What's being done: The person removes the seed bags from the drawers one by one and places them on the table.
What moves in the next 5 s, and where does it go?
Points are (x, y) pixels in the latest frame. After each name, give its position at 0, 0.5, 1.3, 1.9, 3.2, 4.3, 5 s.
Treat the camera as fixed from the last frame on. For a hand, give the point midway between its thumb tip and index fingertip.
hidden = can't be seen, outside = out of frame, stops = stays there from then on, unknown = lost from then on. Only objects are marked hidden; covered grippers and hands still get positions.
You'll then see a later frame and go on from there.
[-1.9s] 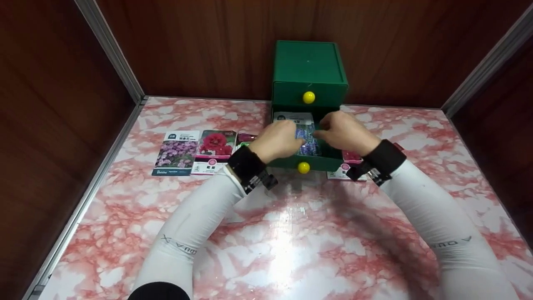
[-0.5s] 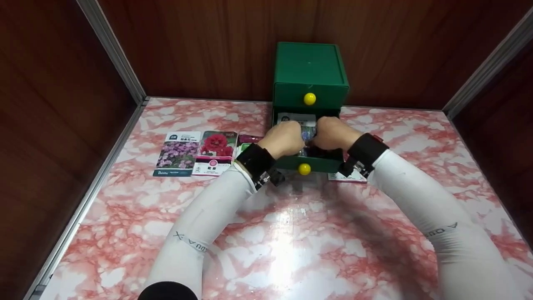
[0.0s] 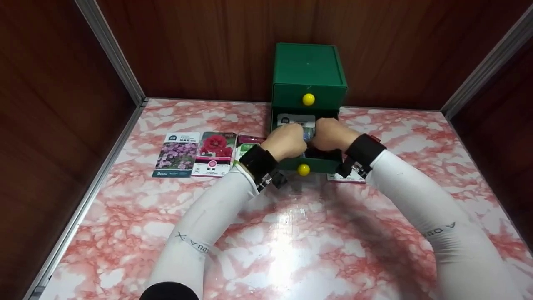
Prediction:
lavender seed packet: (304, 132) (301, 134) (301, 132) (307, 139) (381, 151) (388, 159) (385, 162)
left hand: (304, 143) (301, 133) (293, 122) (291, 126) (364, 147) (382, 172) (378, 175)
right hand: (318, 139) (326, 134) (324, 130) (328, 135) (401, 144) (406, 151) (403, 153)

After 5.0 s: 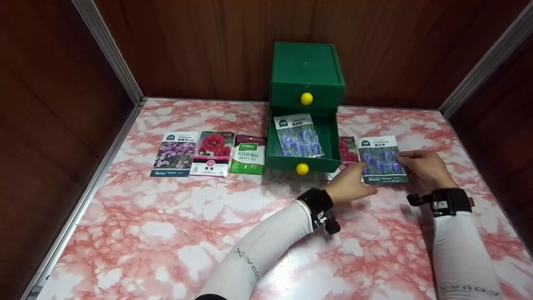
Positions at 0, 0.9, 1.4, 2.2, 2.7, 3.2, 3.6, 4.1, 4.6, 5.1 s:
left hand: (376, 174) (391, 184) (366, 151) (302, 119) (298, 135) (299, 136) (301, 140) (301, 141) (299, 137) (289, 129)
right hand: (401, 152) (400, 150) (377, 133) (328, 124) (320, 135) (321, 137) (319, 139) (318, 139) (322, 134) (324, 130)

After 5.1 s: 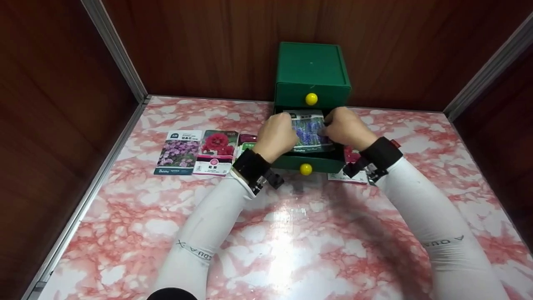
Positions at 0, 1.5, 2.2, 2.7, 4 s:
lavender seed packet: (308, 132) (321, 140) (351, 151) (383, 155) (416, 165)
left hand: (293, 129) (306, 130) (334, 143) (365, 154) (404, 192)
right hand: (328, 131) (339, 138) (371, 146) (401, 148) (430, 159)

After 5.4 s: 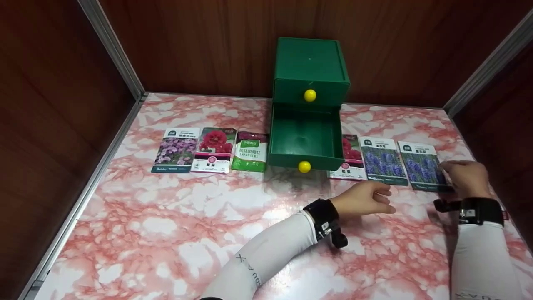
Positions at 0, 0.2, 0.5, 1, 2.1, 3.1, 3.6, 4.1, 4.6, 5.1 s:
green drawer with yellow knob: (306, 153) (306, 153) (306, 153) (306, 153) (305, 152) (305, 126) (304, 117) stops
left hand: (397, 196) (399, 194) (397, 183) (347, 132) (292, 84) stops
right hand: (443, 161) (444, 157) (428, 144) (378, 134) (305, 168) (307, 134) (306, 119) (307, 115) (310, 128) (303, 137)

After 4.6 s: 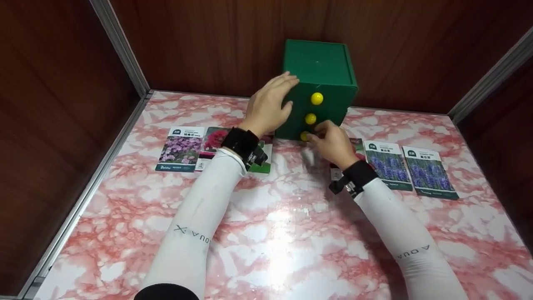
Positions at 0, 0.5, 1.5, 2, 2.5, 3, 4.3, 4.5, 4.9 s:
green drawer with yellow knob: (304, 134) (304, 134) (306, 142) (307, 154) (309, 161) (311, 162) (318, 165) stops
right hand: (316, 131) (308, 139) (310, 153) (311, 169) (311, 180) (310, 183) (324, 152) (320, 155) (316, 156)

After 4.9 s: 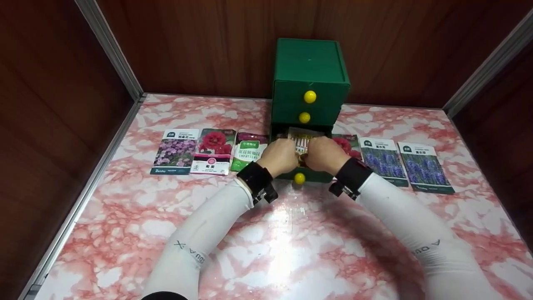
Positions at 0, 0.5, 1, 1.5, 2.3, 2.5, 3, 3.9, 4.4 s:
seed packet with striped shop awning picture: (302, 147) (302, 147) (299, 147) (299, 151) (282, 172) (269, 181) (247, 195) (241, 207) (241, 207)
left hand: (296, 156) (292, 146) (286, 141) (289, 147) (269, 164) (257, 173) (235, 185) (230, 199) (231, 199)
right hand: (311, 155) (315, 144) (318, 146) (320, 144) (307, 163) (295, 172) (274, 184) (266, 199) (265, 198)

